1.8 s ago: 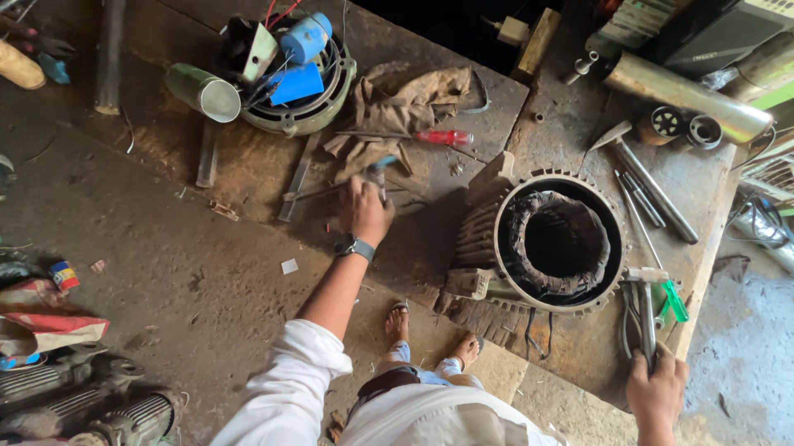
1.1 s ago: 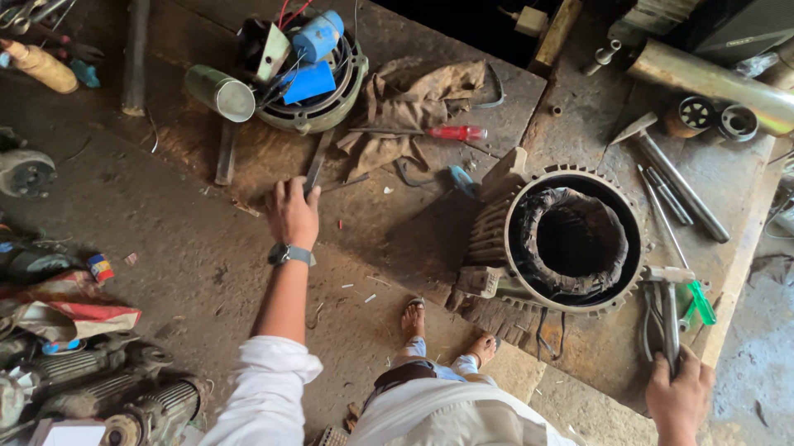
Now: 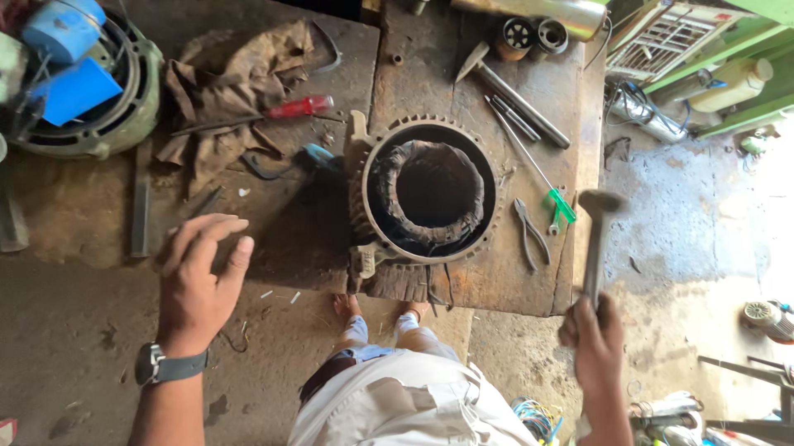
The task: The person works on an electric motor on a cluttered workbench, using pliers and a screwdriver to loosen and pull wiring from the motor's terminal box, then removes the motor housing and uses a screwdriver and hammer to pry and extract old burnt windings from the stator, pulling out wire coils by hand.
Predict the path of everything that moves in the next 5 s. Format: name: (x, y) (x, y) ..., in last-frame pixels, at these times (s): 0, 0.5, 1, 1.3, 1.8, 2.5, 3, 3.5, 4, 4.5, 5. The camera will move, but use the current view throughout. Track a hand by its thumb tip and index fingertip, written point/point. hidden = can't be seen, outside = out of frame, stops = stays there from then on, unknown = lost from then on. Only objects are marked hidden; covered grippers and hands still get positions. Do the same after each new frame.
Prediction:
steel-handled block hammer: (595, 242) (576, 276) (605, 230) (520, 231) (505, 155) (453, 194) (470, 136) (534, 124) (492, 166) (516, 141) (561, 185)
left hand: (254, 239)/(245, 222) (422, 264)/(415, 224) (416, 252)/(412, 228) (415, 249)/(414, 226) (408, 247)/(411, 229) (408, 243)/(353, 180) (401, 240)/(371, 193) (397, 237)/(373, 192) (398, 232)/(378, 191) (396, 236)/(382, 195) (420, 202)/(431, 172)
right hand: (576, 298)/(572, 289) (576, 337)/(591, 301) (580, 304)/(601, 258) (537, 276)/(545, 231) (534, 218)/(535, 177) (486, 224)/(486, 179) (486, 211)/(482, 171) (532, 200)/(540, 155) (508, 222)/(512, 175) (541, 218)/(539, 176) (568, 238)/(572, 201)

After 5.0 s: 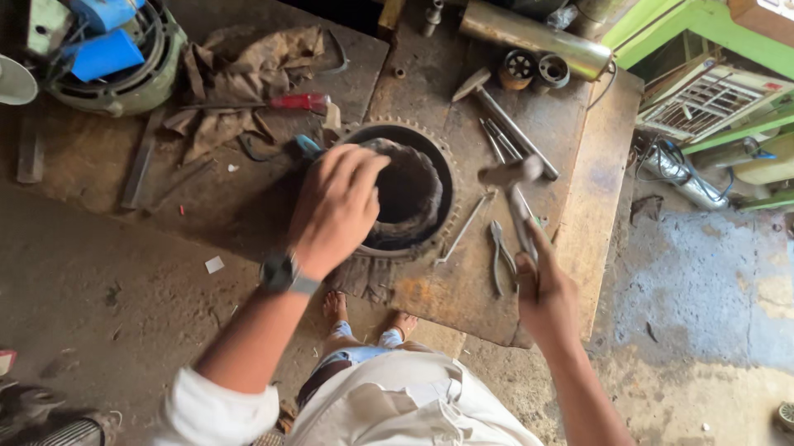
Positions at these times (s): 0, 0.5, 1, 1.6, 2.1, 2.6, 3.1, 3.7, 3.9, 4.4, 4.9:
steel-handled block hammer: (519, 204) (513, 265) (491, 267) stops
long green-handled screwdriver: (499, 154) (499, 154) (577, 204) (577, 215) (525, 292) (437, 261) (392, 245) (509, 293) (548, 272) (509, 194) (510, 196)
left hand: (366, 192)/(378, 164) (405, 150)/(402, 148) (403, 157)/(402, 150) (334, 167)/(313, 141) (329, 176)/(313, 162) (324, 171)/(315, 164) (285, 174)/(266, 148) (408, 245)/(397, 229) (407, 239)/(394, 231) (413, 208)/(394, 228) (429, 220)/(417, 229)
right hand: (519, 258)/(528, 221) (511, 293)/(505, 263) (544, 252)/(550, 220) (594, 270)/(584, 258) (618, 315)/(592, 275) (489, 277)/(474, 249) (443, 275)/(431, 237) (559, 337)/(555, 310) (564, 331)/(568, 310) (510, 235)/(514, 207) (502, 235)/(508, 207)

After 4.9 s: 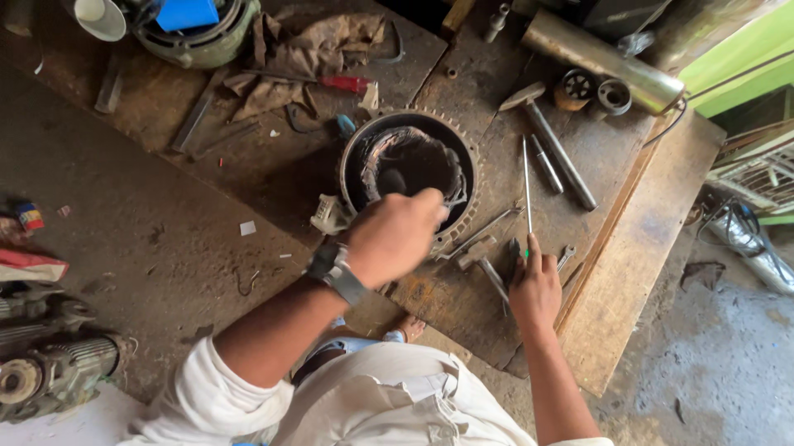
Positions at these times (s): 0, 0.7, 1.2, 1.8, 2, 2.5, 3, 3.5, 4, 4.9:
long green-handled screwdriver: (528, 208) (530, 216) (523, 275) (518, 304) (523, 304) (543, 288) (504, 329) (429, 326) (388, 322) (429, 336)
motor stator housing with burnt windings: (408, 177) (408, 177) (408, 177) (405, 174) (405, 174) (408, 179) (412, 181) (396, 167) (391, 168) (416, 179)
left hand: (438, 213)/(425, 221) (410, 199)/(412, 172) (412, 227)/(411, 214) (358, 257)/(342, 255) (348, 294)/(342, 288) (382, 214)/(387, 200) (423, 151)/(423, 159) (345, 171)/(350, 148) (342, 180)/(348, 156) (394, 150)/(379, 139)
right hand: (519, 252)/(530, 225) (522, 257)/(526, 230) (538, 337)/(548, 311) (516, 369)/(530, 349) (520, 365)/(534, 345) (549, 356)/(562, 335) (530, 405)/(538, 373) (438, 415)/(450, 377) (377, 412)/(397, 373) (401, 412)/(420, 389)

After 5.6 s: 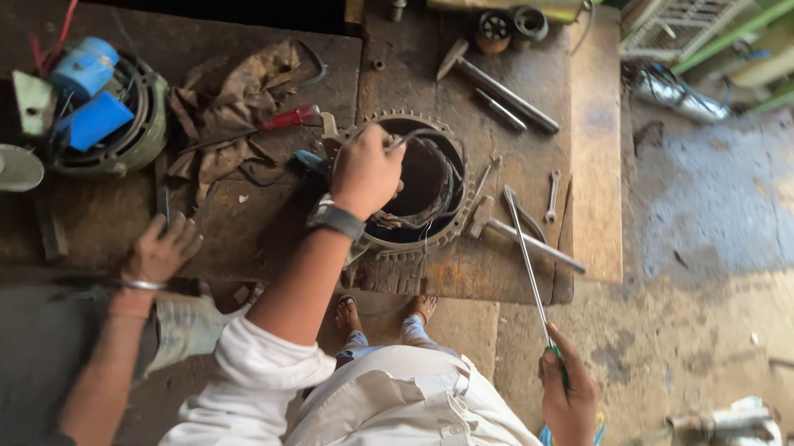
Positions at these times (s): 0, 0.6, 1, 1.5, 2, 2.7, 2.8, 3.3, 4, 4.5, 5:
long green-handled screwdriver: (535, 291) (549, 241) (537, 219) (540, 220) (512, 186) (495, 199) (496, 190) (497, 237) (486, 199) (484, 205) (521, 207)
left hand: (396, 149)/(388, 155) (402, 112)/(408, 130) (401, 138)/(412, 150) (403, 195)/(403, 212) (400, 201)/(396, 199) (355, 214)/(350, 192) (371, 199)/(357, 166) (380, 129)/(381, 118) (346, 137)/(328, 108) (356, 141)/(346, 117) (396, 154)/(409, 121)
right hand: (549, 357)/(552, 328) (580, 299)/(577, 273) (574, 267)/(569, 242) (578, 272)/(575, 247) (534, 223)/(533, 201) (510, 220)/(508, 198) (520, 234)/(523, 218) (536, 301)/(535, 267) (551, 242)/(532, 220) (538, 266)/(530, 238) (540, 264)/(537, 249)

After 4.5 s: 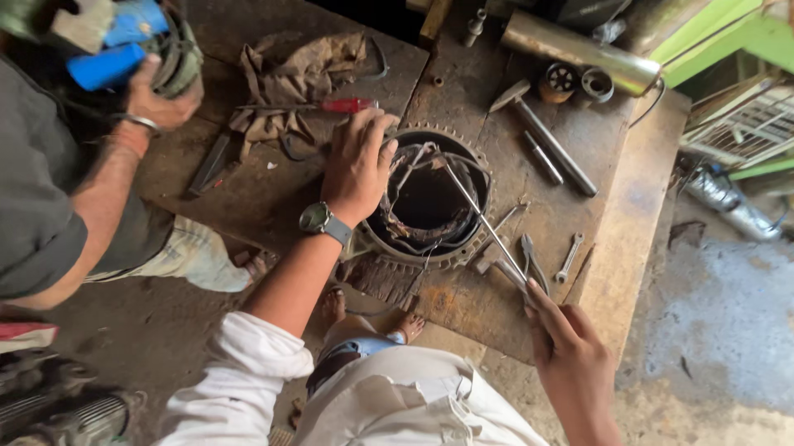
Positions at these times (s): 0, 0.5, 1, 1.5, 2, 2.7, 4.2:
long green-handled screwdriver: (498, 242) (533, 257) (519, 313) (523, 289) (470, 243) (526, 283) (507, 204)
left hand: (393, 142)/(391, 116) (427, 166)/(449, 138) (465, 141)/(447, 139) (461, 141)/(448, 123) (413, 154)/(418, 141) (448, 170)/(439, 171) (402, 254)/(402, 229)
right hand: (533, 319)/(533, 289) (536, 319)/(537, 302) (510, 370)/(516, 354) (542, 350)/(545, 318) (505, 303)/(505, 275) (554, 347)/(556, 317) (554, 138)/(537, 146)

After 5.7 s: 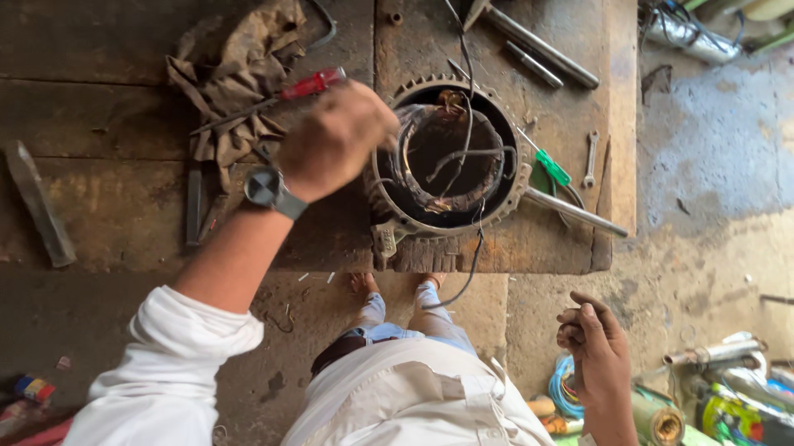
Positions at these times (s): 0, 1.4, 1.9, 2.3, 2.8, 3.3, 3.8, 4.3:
left hand: (398, 127)/(394, 125) (476, 151)/(436, 120) (459, 207)/(447, 197) (484, 297)/(462, 307) (481, 327)/(457, 310) (452, 209)/(432, 158) (425, 183)/(413, 169) (467, 199)/(456, 197)
right hand: (590, 311)/(575, 297) (615, 273)/(600, 261) (586, 238)/(585, 226) (561, 223)/(565, 203) (580, 178)/(593, 154) (578, 170)/(593, 146) (594, 200)/(601, 186) (600, 219)/(602, 211)

